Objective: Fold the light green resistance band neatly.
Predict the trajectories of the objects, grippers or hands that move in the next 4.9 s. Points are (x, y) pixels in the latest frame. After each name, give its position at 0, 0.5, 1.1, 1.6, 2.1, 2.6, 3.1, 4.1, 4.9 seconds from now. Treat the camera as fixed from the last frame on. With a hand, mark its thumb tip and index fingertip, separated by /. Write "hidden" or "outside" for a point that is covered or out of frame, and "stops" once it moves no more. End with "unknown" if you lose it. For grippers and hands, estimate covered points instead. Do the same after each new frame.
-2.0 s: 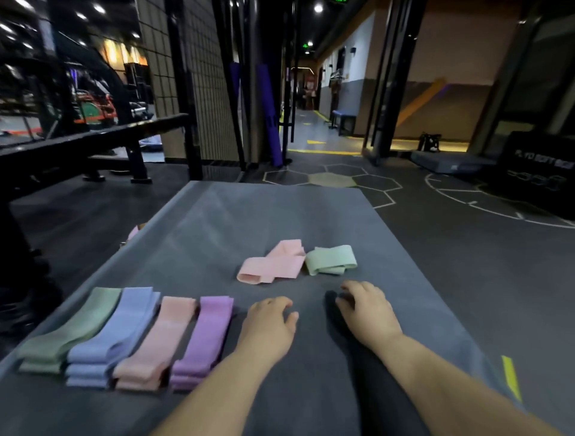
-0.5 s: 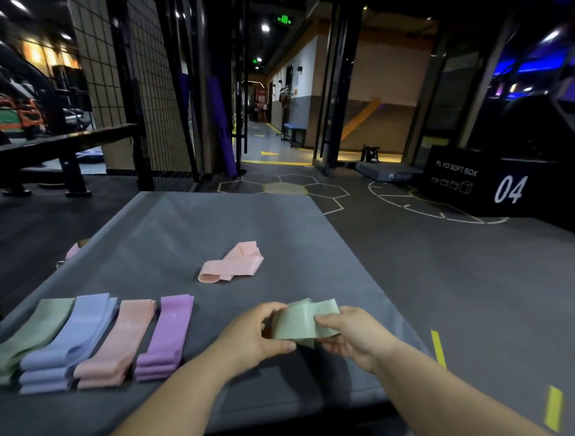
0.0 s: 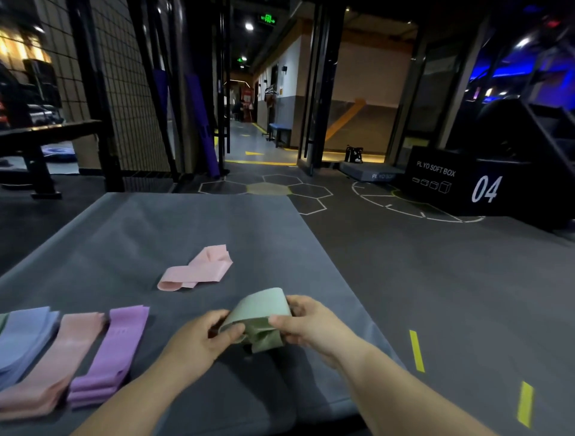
light green resistance band: (259, 316) (254, 321) (278, 341) (265, 343) (261, 337) (254, 341) (259, 339) (274, 320) (259, 330)
left hand: (243, 325)/(239, 320) (222, 300)/(230, 316) (239, 321)/(225, 320) (263, 341)/(252, 319) (231, 340)/(256, 321) (226, 336)/(241, 322) (235, 338)/(238, 333) (201, 315)/(204, 315) (185, 331)/(178, 326)
right hand: (264, 320)/(269, 304) (277, 301)/(273, 309) (291, 300)/(283, 313) (269, 329)/(268, 304) (283, 310)/(282, 287) (286, 325)/(264, 320) (274, 321)/(279, 318) (338, 284)/(335, 291) (332, 301)/(341, 309)

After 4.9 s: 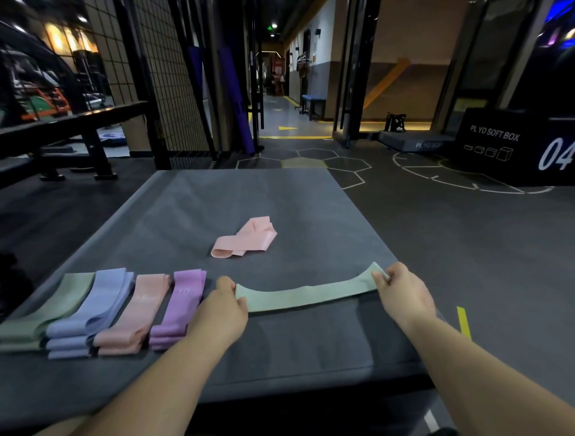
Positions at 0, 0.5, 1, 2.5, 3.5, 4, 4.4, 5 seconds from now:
light green resistance band: (307, 295) (307, 298) (323, 292) (323, 292) (328, 291) (256, 285) (288, 294) (297, 298)
left hand: (239, 293)/(233, 288) (240, 300)/(236, 285) (264, 313)/(264, 280) (248, 299)/(246, 284) (252, 309)/(258, 270) (265, 314)/(259, 272) (278, 321)/(268, 274) (281, 316)/(268, 266)
right hand: (379, 270)/(388, 279) (374, 275)/(386, 274) (273, 314)/(273, 283) (329, 282)/(331, 263) (271, 280)/(282, 294) (267, 271)/(258, 274) (309, 273)/(309, 277) (322, 285)/(330, 282)

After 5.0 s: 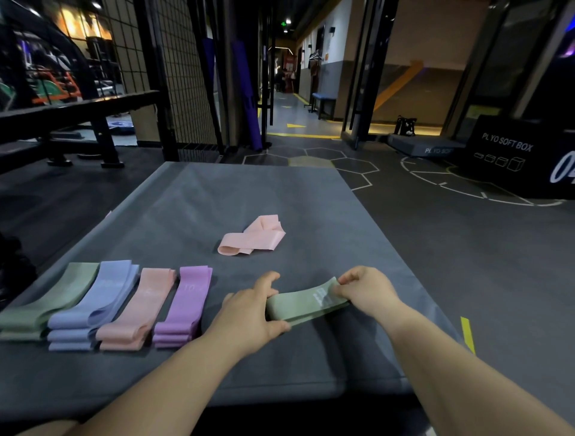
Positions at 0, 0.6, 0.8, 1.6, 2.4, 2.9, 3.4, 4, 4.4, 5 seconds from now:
light green resistance band: (307, 303) (306, 305) (308, 305) (305, 304) (302, 292) (304, 298) stops
left hand: (289, 320)/(278, 267) (292, 327)/(286, 296) (288, 304)/(283, 311) (276, 311)/(264, 302) (270, 302)/(273, 292) (274, 302)/(286, 296) (275, 306)/(294, 289) (294, 332)/(288, 290) (295, 333)/(291, 294) (277, 295)/(282, 277)
right hand: (332, 289)/(340, 287) (335, 291)/(338, 288) (334, 289)/(338, 284) (336, 294)/(334, 292) (338, 284)/(336, 282) (332, 283)/(336, 282) (336, 291)/(321, 268) (319, 300)/(324, 272) (322, 298)/(323, 272) (333, 287)/(340, 294)

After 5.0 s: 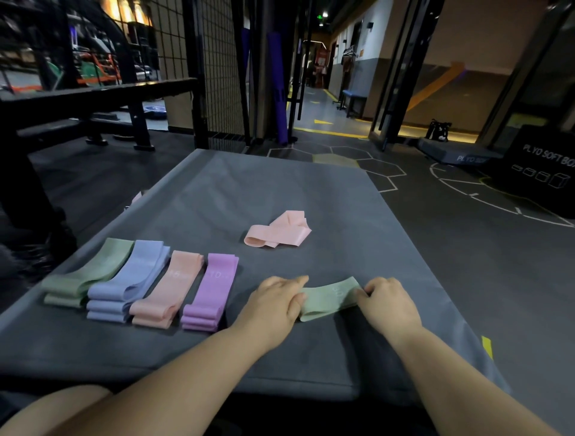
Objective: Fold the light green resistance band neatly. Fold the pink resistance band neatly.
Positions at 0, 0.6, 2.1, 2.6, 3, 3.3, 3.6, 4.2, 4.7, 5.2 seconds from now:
light green resistance band: (328, 298) (326, 284) (77, 246) (94, 262) (99, 262) stops
left hand: (302, 291)/(307, 274) (293, 293)/(289, 290) (35, 266)/(19, 256) (51, 274)/(55, 264) (57, 270)/(61, 260) (54, 272)/(62, 259) (55, 272)/(74, 257) (66, 274)/(76, 267) (60, 263)/(64, 245) (156, 245)/(166, 236)
right hand: (358, 290)/(364, 298) (357, 265)/(359, 266) (113, 218)/(114, 215) (113, 234)/(113, 234) (120, 234)/(120, 235) (121, 237)/(123, 236) (118, 237)/(111, 226) (98, 255)/(106, 236) (100, 250)/(102, 230) (196, 243)/(197, 226)

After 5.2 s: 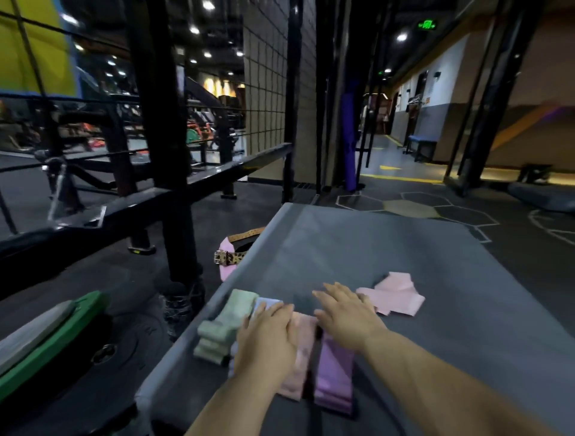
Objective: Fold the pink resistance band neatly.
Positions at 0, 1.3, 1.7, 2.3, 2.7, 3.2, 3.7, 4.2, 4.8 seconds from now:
pink resistance band: (394, 296) (429, 332) (531, 421) (548, 406) (531, 400) (505, 392) (505, 397) (508, 389) (504, 382)
left hand: (293, 311)/(294, 298) (422, 354)/(406, 306) (459, 396)/(464, 357) (458, 376)/(458, 376) (448, 357)/(455, 365) (435, 348)/(437, 358) (439, 357)/(445, 361) (447, 367)/(447, 354) (402, 343)/(416, 328)
right hand: (316, 306)/(313, 288) (453, 364)/(454, 355) outside/(553, 420) outside/(572, 379) outside outside outside (558, 395)/outside outside

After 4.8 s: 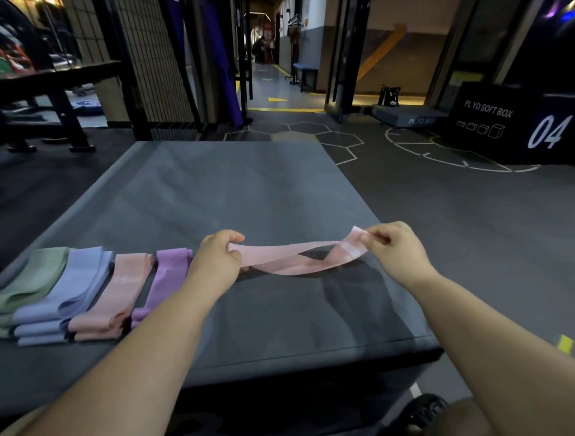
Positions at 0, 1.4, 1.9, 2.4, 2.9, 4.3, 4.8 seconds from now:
pink resistance band: (299, 257) (311, 269) (312, 272) (305, 272) (305, 272) (290, 273) (331, 264)
left hand: (227, 252)/(242, 236) (228, 268)/(240, 250) (227, 272)/(239, 251) (252, 262)/(252, 250) (281, 284)/(273, 254) (245, 275)/(232, 267) (266, 275)/(261, 245)
right hand: (364, 235)/(359, 239) (387, 250)/(384, 248) (381, 258)/(380, 252) (354, 255)/(348, 243) (304, 292)/(297, 258) (301, 269)/(293, 264) (262, 248)/(280, 270)

